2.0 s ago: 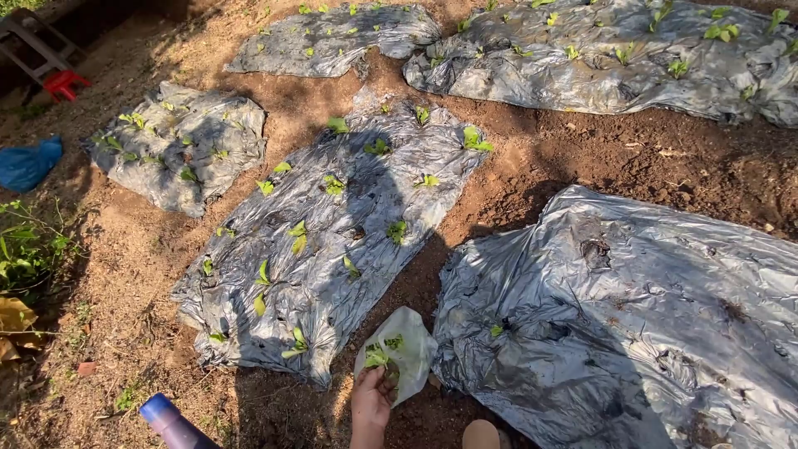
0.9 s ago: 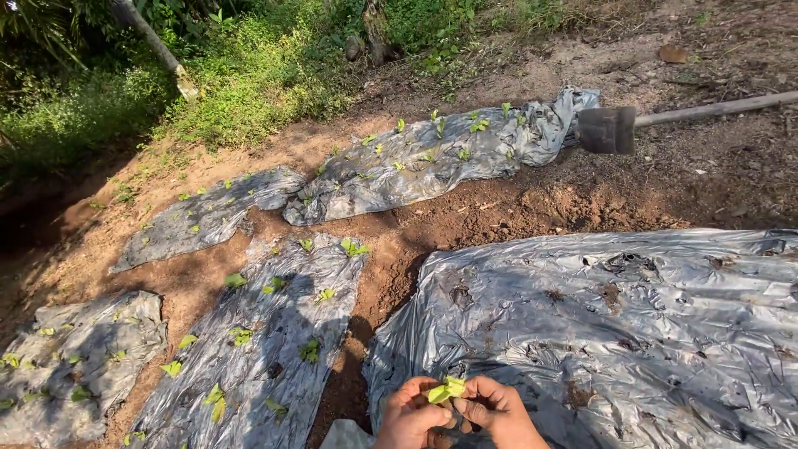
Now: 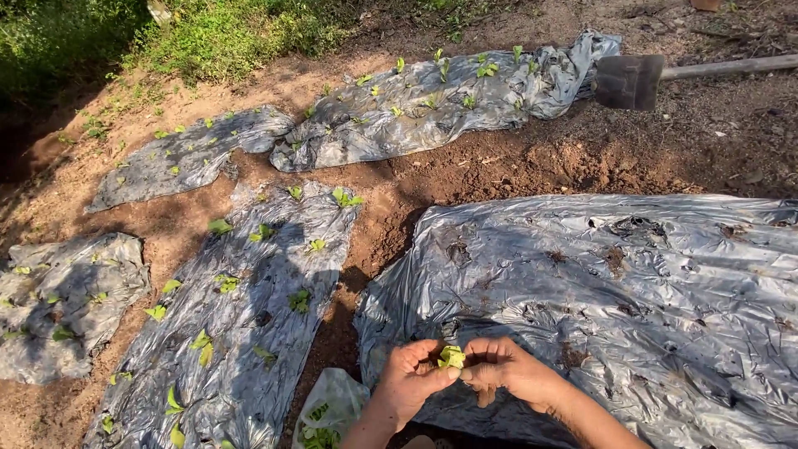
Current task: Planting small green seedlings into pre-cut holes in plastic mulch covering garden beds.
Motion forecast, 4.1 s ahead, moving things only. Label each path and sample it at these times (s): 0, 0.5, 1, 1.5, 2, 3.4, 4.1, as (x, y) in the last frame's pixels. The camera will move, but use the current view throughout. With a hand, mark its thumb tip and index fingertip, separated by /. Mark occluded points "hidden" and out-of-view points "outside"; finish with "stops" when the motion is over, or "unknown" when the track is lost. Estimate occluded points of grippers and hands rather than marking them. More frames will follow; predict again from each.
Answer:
small green seedling: (450, 358) (427, 334) (459, 355) (460, 365) (460, 366) (463, 361) (474, 362)
left hand: (457, 371)/(456, 349) (435, 342)/(436, 338) (467, 360)/(465, 354) (468, 371)/(466, 367) (469, 375)/(465, 370) (471, 366)/(467, 361) (477, 371)/(478, 366)
right hand: (461, 375)/(463, 376) (474, 339)/(466, 330) (486, 364)/(486, 361) (474, 363)/(486, 343) (475, 364)/(480, 346) (496, 373)/(485, 370) (492, 375)/(484, 355)

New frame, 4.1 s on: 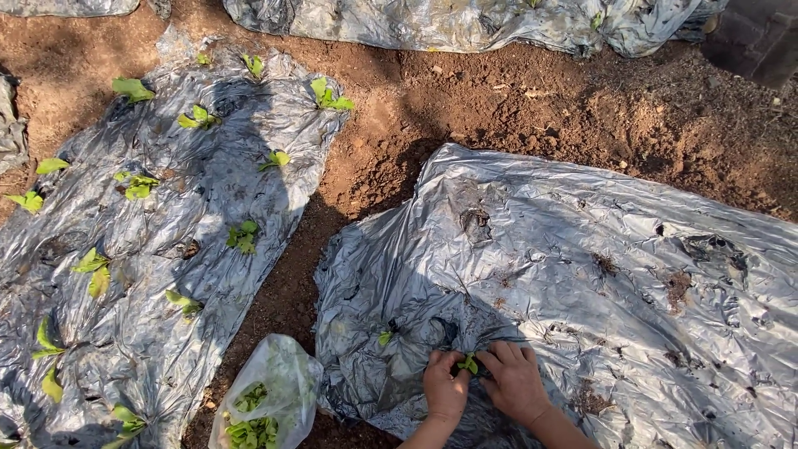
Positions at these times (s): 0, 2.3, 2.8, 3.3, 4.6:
small green seedling: hidden hidden (261, 414) (257, 410) outside
left hand: (464, 369)/(465, 362) (274, 433)/(255, 424) (263, 430)/(259, 423) (263, 425)/(262, 417) outside/(643, 439)

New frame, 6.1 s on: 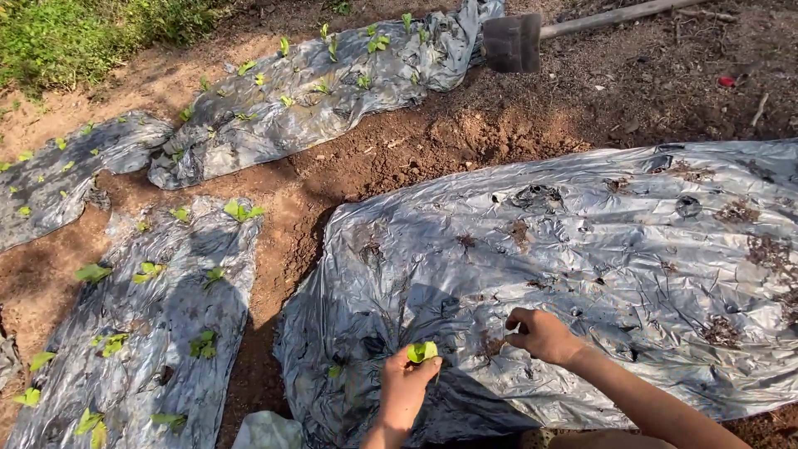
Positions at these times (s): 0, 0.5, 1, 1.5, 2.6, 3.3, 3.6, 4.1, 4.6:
small green seedling: (421, 353) (460, 367) (459, 369) (460, 370) (470, 367) (479, 364) (479, 367) (482, 366) (493, 369)
left hand: (440, 361)/(434, 351) (471, 368)/(468, 367) (469, 368)/(461, 364) (471, 370)/(463, 366) (481, 369)/(474, 366) (487, 374)/(482, 372) (485, 374)/(480, 368) (486, 372)/(484, 374) (492, 378)/(491, 375)
right hand: (508, 340)/(509, 331) (498, 369)/(496, 345) (503, 358)/(496, 351) (501, 375)/(491, 366) (504, 382)/(498, 370) (503, 382)/(497, 370) (505, 386)/(495, 365) (507, 381)/(498, 368) (510, 380)/(499, 360)

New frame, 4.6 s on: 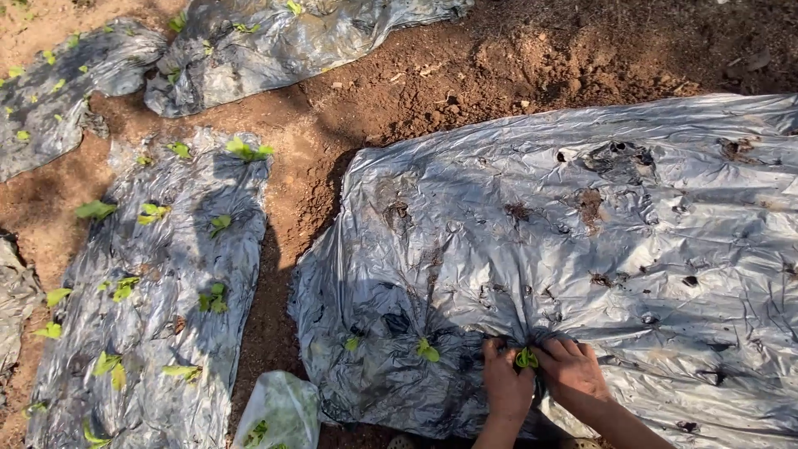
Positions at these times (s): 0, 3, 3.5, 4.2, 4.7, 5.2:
small green seedling: hidden outside (289, 431) (602, 377) (660, 375) (592, 325)
left hand: (523, 366)/(521, 363) outside (285, 434)/(280, 426) (614, 391)/(604, 383) (676, 394)/(655, 369) (605, 334)/(596, 319)

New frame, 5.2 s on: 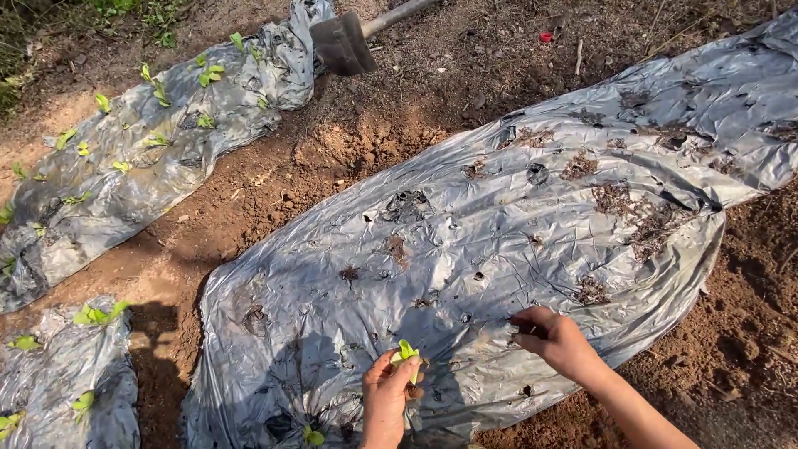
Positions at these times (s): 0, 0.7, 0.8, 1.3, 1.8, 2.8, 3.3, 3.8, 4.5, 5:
small green seedling: (407, 355) (445, 370) (446, 369) (449, 370) (447, 373) (447, 361) (450, 365) (456, 365) stops
left hand: (414, 360)/(412, 349) (449, 368)/(448, 365) (447, 366)/(447, 362) (453, 369)/(452, 367) (451, 370)/(448, 371) (453, 364)/(450, 364) (454, 376)/(449, 366) (460, 375)/(455, 365) (458, 381)/(460, 366) (459, 376)/(461, 368)
right hand: (516, 343)/(511, 324) (497, 368)/(487, 343) (498, 369)/(486, 341) (470, 370)/(476, 343) (466, 365)/(472, 345) (474, 385)/(465, 368) (468, 377)/(464, 367) (479, 388)/(466, 364) (480, 380)/(471, 368) (484, 385)/(468, 360)

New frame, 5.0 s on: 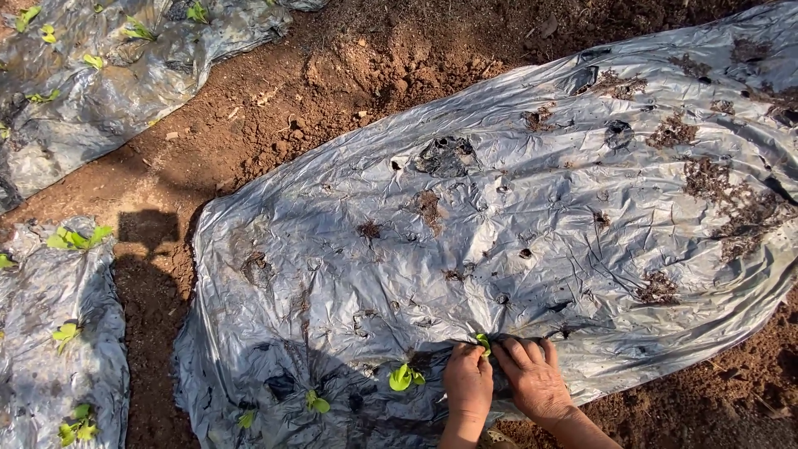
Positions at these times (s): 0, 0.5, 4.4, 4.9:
left hand: (481, 357)/(483, 348) (484, 362)/(483, 339) outside outside

